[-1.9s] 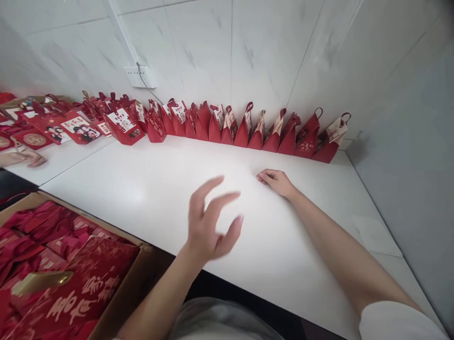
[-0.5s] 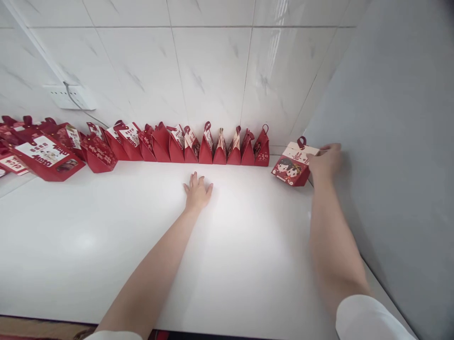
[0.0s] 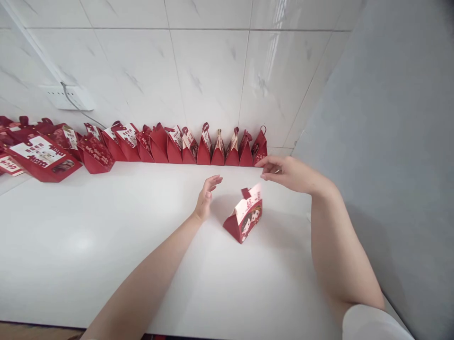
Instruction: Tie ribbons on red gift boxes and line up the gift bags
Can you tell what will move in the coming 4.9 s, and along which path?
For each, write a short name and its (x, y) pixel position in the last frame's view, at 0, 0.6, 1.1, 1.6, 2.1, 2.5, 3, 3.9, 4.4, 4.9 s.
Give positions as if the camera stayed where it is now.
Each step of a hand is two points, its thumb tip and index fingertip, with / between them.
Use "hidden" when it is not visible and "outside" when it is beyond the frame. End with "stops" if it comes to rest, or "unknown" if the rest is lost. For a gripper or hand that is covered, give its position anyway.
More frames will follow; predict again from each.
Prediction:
red gift box with cream top and cartoon couple faces: (245, 215) (246, 217) hidden hidden (231, 210) (228, 211) (230, 213) (233, 203) (233, 195) (233, 184)
left hand: (209, 190)/(220, 177) (215, 171)/(231, 182) (228, 191)/(232, 184) (228, 189)/(227, 190) (227, 189)/(221, 196) (225, 189)/(222, 194) (225, 190)/(223, 194) (218, 182)/(226, 176) (224, 175)/(212, 157) (208, 177)/(217, 178)
right hand: (263, 174)/(257, 169) (238, 181)/(239, 185) (236, 177)/(232, 179) (235, 186)/(242, 191) (230, 187)/(240, 192) (231, 192)/(237, 192) (234, 195)/(235, 191) (238, 179)/(229, 175) (232, 171)/(235, 159) (245, 175)/(231, 177)

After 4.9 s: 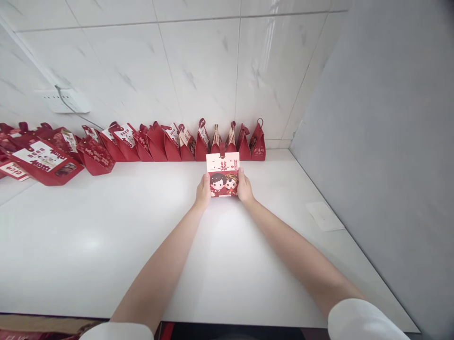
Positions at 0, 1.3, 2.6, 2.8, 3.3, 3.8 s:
red gift box with cream top and cartoon couple faces: (223, 176) (222, 173) (229, 166) (230, 165) (225, 170) (228, 173)
left hand: (206, 173)/(215, 173) (206, 172)/(211, 168) (231, 193)/(221, 170) (227, 192)/(222, 170) (223, 182)/(223, 170) (221, 181)/(222, 169)
right hand: (242, 169)/(228, 171) (224, 195)/(228, 168) (233, 185)/(237, 168) (235, 184)/(238, 169) (232, 187)/(227, 171) (235, 180)/(229, 168)

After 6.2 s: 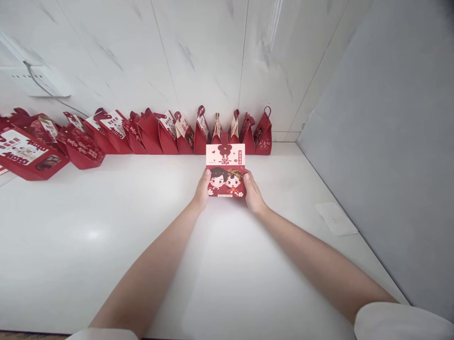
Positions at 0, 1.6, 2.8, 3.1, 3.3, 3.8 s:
red gift box with cream top and cartoon couple faces: (226, 172) (227, 176) (223, 160) (230, 175) stops
left hand: (209, 169)/(221, 165) (211, 172)/(221, 172) (218, 173)/(215, 163) (212, 171)/(216, 168) stops

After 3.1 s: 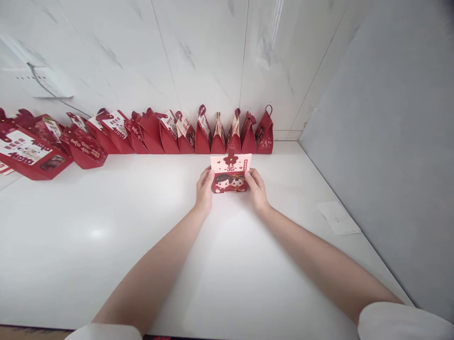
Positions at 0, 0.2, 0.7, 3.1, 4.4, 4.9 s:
red gift box with bride and groom picture and gold lettering: (265, 133) (265, 133) (265, 133) (265, 133) (230, 185) (229, 180)

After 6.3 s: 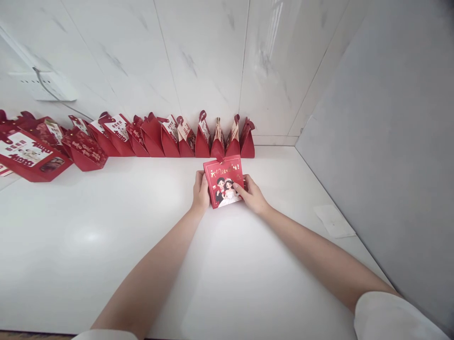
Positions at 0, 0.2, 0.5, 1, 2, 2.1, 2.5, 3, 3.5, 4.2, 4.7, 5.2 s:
red gift box with bride and groom picture and gold lettering: (225, 182) (224, 181) (224, 177) (226, 177) (226, 176) (226, 176) (226, 176) (226, 176) (226, 177) (224, 189) (225, 193) (225, 194)
left hand: (207, 174)/(210, 174) (212, 176)/(213, 173) (200, 171)/(210, 177) (213, 173)/(220, 174) (212, 173)/(220, 173) (212, 173)/(220, 173) (213, 173)/(220, 173) (213, 173)/(220, 174) (213, 173)/(220, 174) (224, 172)/(221, 176) (223, 170)/(214, 184) (224, 172)/(220, 182)
right hand: (234, 183)/(237, 182) (235, 184)/(237, 184) (236, 183)/(239, 185) (242, 177)/(239, 184) (241, 177)/(240, 186) (240, 177)/(240, 186) (240, 177)/(239, 185) (240, 177)/(240, 186) (241, 177)/(239, 186) (236, 190)/(242, 171) (232, 193)/(229, 175) (231, 192)/(228, 174)

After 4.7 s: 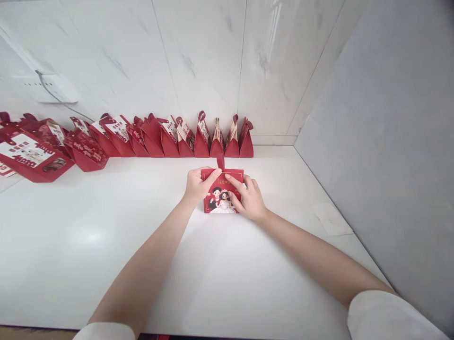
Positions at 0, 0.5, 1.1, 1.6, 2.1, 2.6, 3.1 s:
red gift box with bride and groom picture and gold lettering: (223, 192) (223, 192) (222, 191) (220, 193) (223, 194) (229, 199) (232, 184)
left hand: (221, 170)/(212, 183) (223, 171)/(219, 181) (222, 170)/(218, 180) (226, 175)/(220, 181) (230, 180)/(223, 181) (235, 190)/(230, 192) (214, 174)/(221, 177)
right hand: (231, 192)/(227, 174) (230, 191)/(226, 173) (227, 191)/(226, 172) (227, 197)/(241, 171) (238, 183)/(247, 158) (234, 184)/(230, 166) (243, 177)/(244, 167)

